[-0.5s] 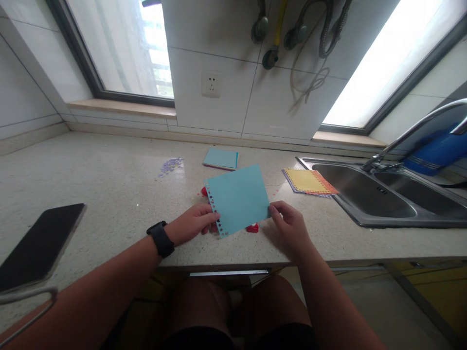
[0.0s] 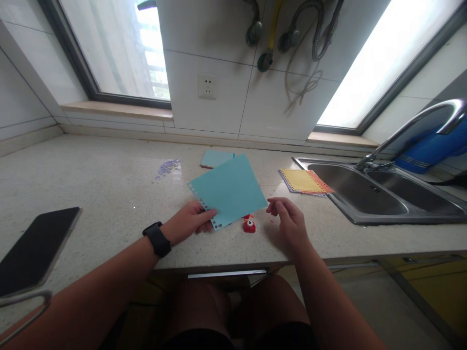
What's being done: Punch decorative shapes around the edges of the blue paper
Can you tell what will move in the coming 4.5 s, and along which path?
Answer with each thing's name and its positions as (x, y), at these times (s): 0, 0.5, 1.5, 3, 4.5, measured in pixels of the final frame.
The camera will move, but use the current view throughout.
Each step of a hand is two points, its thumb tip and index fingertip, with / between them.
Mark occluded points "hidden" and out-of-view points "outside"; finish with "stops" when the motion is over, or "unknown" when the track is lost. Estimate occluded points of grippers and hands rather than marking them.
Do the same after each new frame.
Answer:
light blue paper with punched edge: (228, 191) (208, 172) (201, 170) (195, 165) (189, 176)
purple craft punch: hidden hidden hidden (235, 178) (251, 168)
left hand: (219, 212)/(213, 225) (207, 194)/(200, 206) (203, 191)/(198, 201) (197, 187)/(195, 196) (203, 193)/(196, 212)
right hand: (277, 203)/(268, 203) (261, 221)/(258, 216) (248, 186)/(245, 184) (235, 177)/(239, 177) (244, 177)/(250, 159)

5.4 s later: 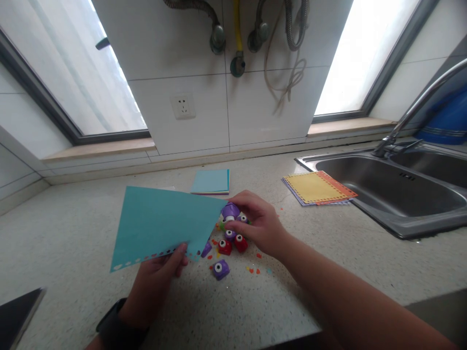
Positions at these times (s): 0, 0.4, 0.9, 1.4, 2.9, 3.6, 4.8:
light blue paper with punched edge: (166, 226) (172, 223) (178, 216) (182, 216) (179, 219) (179, 217) (171, 215)
purple craft punch: (231, 213) (225, 218) (210, 233) (205, 244) (201, 254) (201, 254) (205, 246)
left hand: (188, 244)/(178, 273) (190, 248)/(182, 272) (192, 247)/(187, 268) stops
right hand: (224, 227)/(224, 204) (220, 228)/(223, 216) (206, 235)/(216, 238) (201, 243)/(209, 248) (196, 253)/(204, 259) (195, 256)/(205, 260) (203, 242)/(211, 249)

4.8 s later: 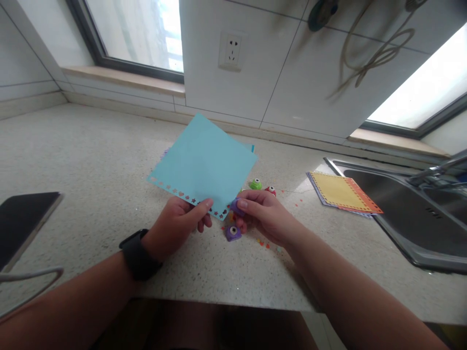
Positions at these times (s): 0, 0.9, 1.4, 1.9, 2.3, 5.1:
light blue paper with punched edge: (203, 166) (215, 172) (222, 174) (222, 177) (221, 174) hidden
purple craft punch: (236, 206) (250, 228) (244, 228) stops
left hand: (212, 202)/(208, 222) (211, 200)/(206, 218) (215, 204)/(208, 218) (215, 206)/(209, 218) (217, 210)/(211, 225) unknown
right hand: (236, 202)/(237, 212) (249, 237)/(247, 232) (245, 232)/(244, 227) (256, 185)/(258, 195) (257, 184)/(259, 192) (266, 199)/(273, 179)

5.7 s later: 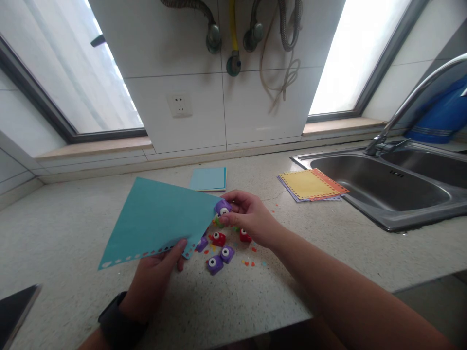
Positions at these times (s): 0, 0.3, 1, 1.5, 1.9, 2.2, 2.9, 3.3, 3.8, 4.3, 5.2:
light blue paper with punched edge: (158, 221) (159, 218) (172, 213) (177, 210) (177, 215) (177, 214) (175, 212) (175, 212) (175, 213) (174, 211) (181, 214)
purple craft punch: (223, 208) (221, 209) (211, 225) (204, 237) (203, 241) (202, 243) (201, 244) (202, 244) (203, 245) (205, 246) (224, 225)
left hand: (185, 241)/(175, 271) (186, 240)/(177, 270) (189, 242)/(181, 265) (189, 244)/(186, 262) (190, 246)/(187, 264) (190, 246)/(187, 265) (191, 245)/(186, 264) (191, 246)/(184, 267) (193, 249)/(185, 265) (192, 250)/(186, 266) (181, 239)/(186, 249)
right hand: (217, 221)/(221, 203) (218, 215)/(218, 203) (206, 232)/(210, 229) (196, 241)/(202, 241) (194, 244)/(201, 248) (193, 245)/(198, 250) (190, 247)/(197, 252) (190, 247)/(196, 253) (190, 252)/(202, 255) (192, 253)/(200, 254) (216, 233)/(216, 231)

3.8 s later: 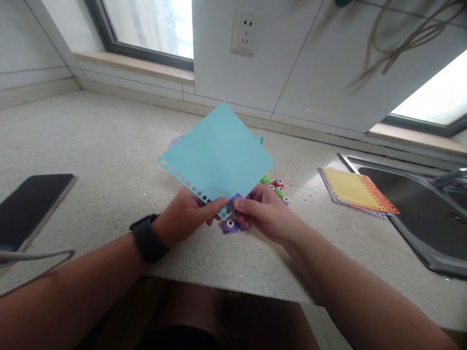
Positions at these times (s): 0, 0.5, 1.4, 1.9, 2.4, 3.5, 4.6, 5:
light blue paper with punched edge: (218, 158) (218, 157) (223, 163) (227, 161) (230, 163) (207, 149) (210, 145) (197, 145)
purple craft punch: (236, 202) (238, 204) (260, 192) (256, 210) stops
green craft punch: hidden hidden hidden hidden hidden (251, 186) (272, 166) (280, 161)
left hand: (227, 202)/(216, 214) (226, 202)/(216, 214) (218, 187)/(218, 200) (218, 185)/(223, 197) (216, 187)/(217, 198) (212, 180)/(205, 181) (216, 180)/(212, 176) (218, 180)/(212, 180)
right hand: (231, 203)/(237, 212) (233, 205)/(234, 209) (257, 197)/(253, 195) (256, 210)/(250, 209) (266, 194)/(260, 196) (282, 171)/(277, 173) (272, 165)/(275, 164) (284, 162)/(283, 160)

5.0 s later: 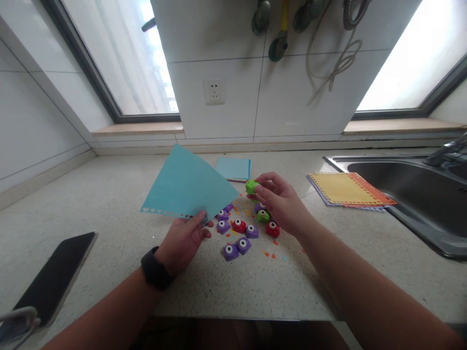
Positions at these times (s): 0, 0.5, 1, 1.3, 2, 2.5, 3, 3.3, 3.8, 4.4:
light blue paper with punched edge: (188, 188) (186, 188) (184, 188) (184, 189) (184, 188) (179, 191) (175, 194) (174, 194) (181, 195) (204, 189)
green craft punch: (252, 188) (250, 190) (251, 188) (252, 189) (258, 189) (264, 197) (248, 222) (247, 223) (241, 217) (234, 210)
left hand: (209, 212)/(206, 213) (208, 212)/(204, 212) (208, 212)/(204, 213) (208, 212)/(204, 214) (208, 213)/(204, 213) (208, 212)/(205, 215) (208, 212)/(207, 216) (209, 212)/(207, 218) (210, 213)/(210, 215) (215, 216)/(217, 221)
right hand: (256, 187)/(258, 184) (249, 196)/(257, 189) (251, 194)/(252, 190) (253, 192)/(246, 184) (255, 196)/(253, 184) (252, 207)/(261, 186) (232, 240)/(251, 214) (228, 241)/(247, 215) (227, 233)/(238, 210) (229, 212)/(234, 214)

